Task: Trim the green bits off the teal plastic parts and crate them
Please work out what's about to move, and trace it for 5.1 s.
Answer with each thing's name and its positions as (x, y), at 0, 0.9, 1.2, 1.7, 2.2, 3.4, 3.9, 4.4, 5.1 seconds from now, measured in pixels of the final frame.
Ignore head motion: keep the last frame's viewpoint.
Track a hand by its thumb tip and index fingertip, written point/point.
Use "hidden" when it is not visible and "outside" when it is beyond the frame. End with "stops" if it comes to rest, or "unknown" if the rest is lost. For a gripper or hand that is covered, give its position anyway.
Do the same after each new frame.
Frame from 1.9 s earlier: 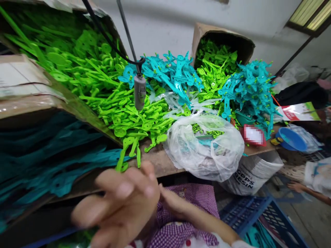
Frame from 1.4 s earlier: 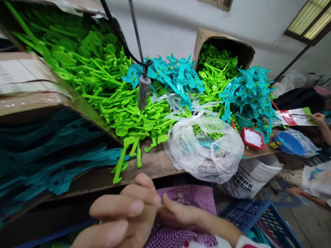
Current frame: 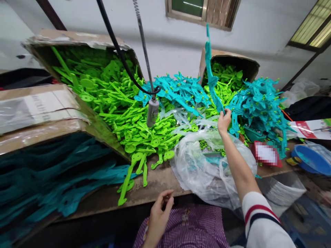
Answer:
long teal plastic part: (212, 77) (201, 191) (199, 192) (185, 198) (183, 187) (180, 188) (184, 186) (187, 185) (190, 186)
left hand: (172, 199)/(171, 193) (166, 177)/(165, 175) (165, 178)/(164, 174) (156, 186)/(145, 180) (163, 186)/(157, 182) (177, 200)/(182, 194) (176, 199)/(181, 195) (176, 198)/(182, 192) (177, 197)/(184, 189)
right hand: (222, 114)/(223, 111) (215, 156)/(212, 155) (205, 149)/(204, 148) (195, 163)/(195, 161) (195, 180)/(193, 177) (155, 184)/(156, 183) unknown

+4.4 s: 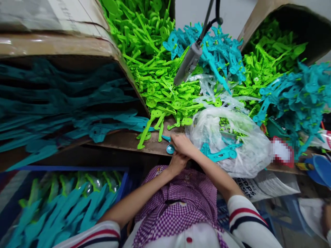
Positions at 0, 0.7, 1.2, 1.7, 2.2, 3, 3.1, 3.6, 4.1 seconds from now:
long teal plastic part: (205, 151) (204, 153) (207, 153) (205, 152) (205, 151) (205, 151) (204, 152) (227, 158) hidden
left hand: (186, 158)/(192, 156) (188, 158)/(196, 153) (214, 165)/(220, 158) (230, 160)/(231, 156) (230, 159)/(231, 156) (228, 159)/(230, 156) (228, 161)/(230, 158) (267, 213)/(281, 211) (198, 158)/(206, 155)
right hand: (171, 143)/(172, 141) (216, 131)/(214, 129) (229, 127)/(227, 126) (240, 150)/(238, 149) (239, 149)/(236, 148) (237, 151)/(234, 146) (240, 152)/(241, 144) (283, 178)/(271, 176) unknown

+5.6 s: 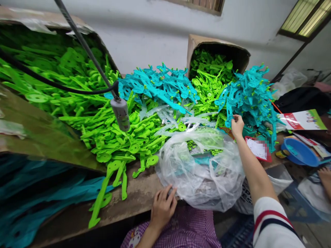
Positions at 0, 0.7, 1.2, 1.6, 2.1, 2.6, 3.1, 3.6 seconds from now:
long teal plastic part: (229, 109) (250, 90) hidden hidden hidden hidden hidden hidden
right hand: (233, 120)/(233, 116) (247, 113)/(248, 109) unknown

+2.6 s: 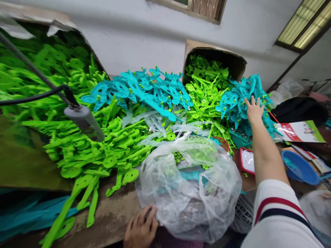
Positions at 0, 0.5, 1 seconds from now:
right hand: (250, 105)/(246, 99) (244, 111)/(243, 102) (223, 120)/(217, 115)

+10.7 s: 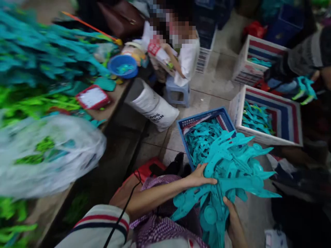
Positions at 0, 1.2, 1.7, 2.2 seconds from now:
bunch of teal plastic parts: (223, 178) outside outside outside
left hand: (215, 183)/(209, 163) outside outside outside
right hand: (222, 195)/(221, 187) outside unknown

